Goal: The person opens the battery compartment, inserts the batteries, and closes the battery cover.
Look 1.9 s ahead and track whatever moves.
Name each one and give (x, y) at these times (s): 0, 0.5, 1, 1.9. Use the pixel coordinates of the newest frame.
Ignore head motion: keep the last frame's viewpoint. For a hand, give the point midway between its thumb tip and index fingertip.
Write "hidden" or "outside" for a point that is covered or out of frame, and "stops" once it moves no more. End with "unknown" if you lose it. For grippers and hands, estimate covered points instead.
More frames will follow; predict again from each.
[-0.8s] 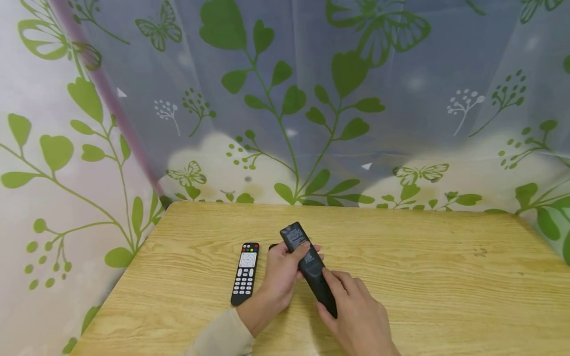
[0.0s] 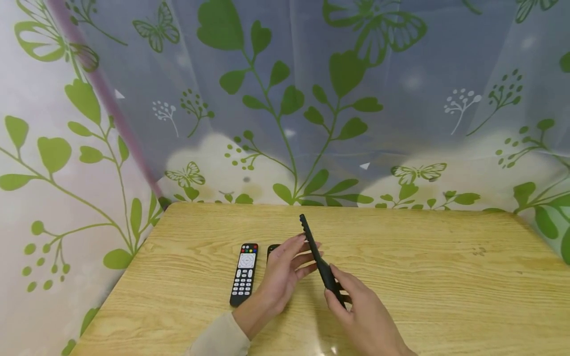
long black remote control: (322, 263) (320, 261) (316, 263) (311, 279)
left hand: (308, 234) (306, 235) (301, 238) (302, 258)

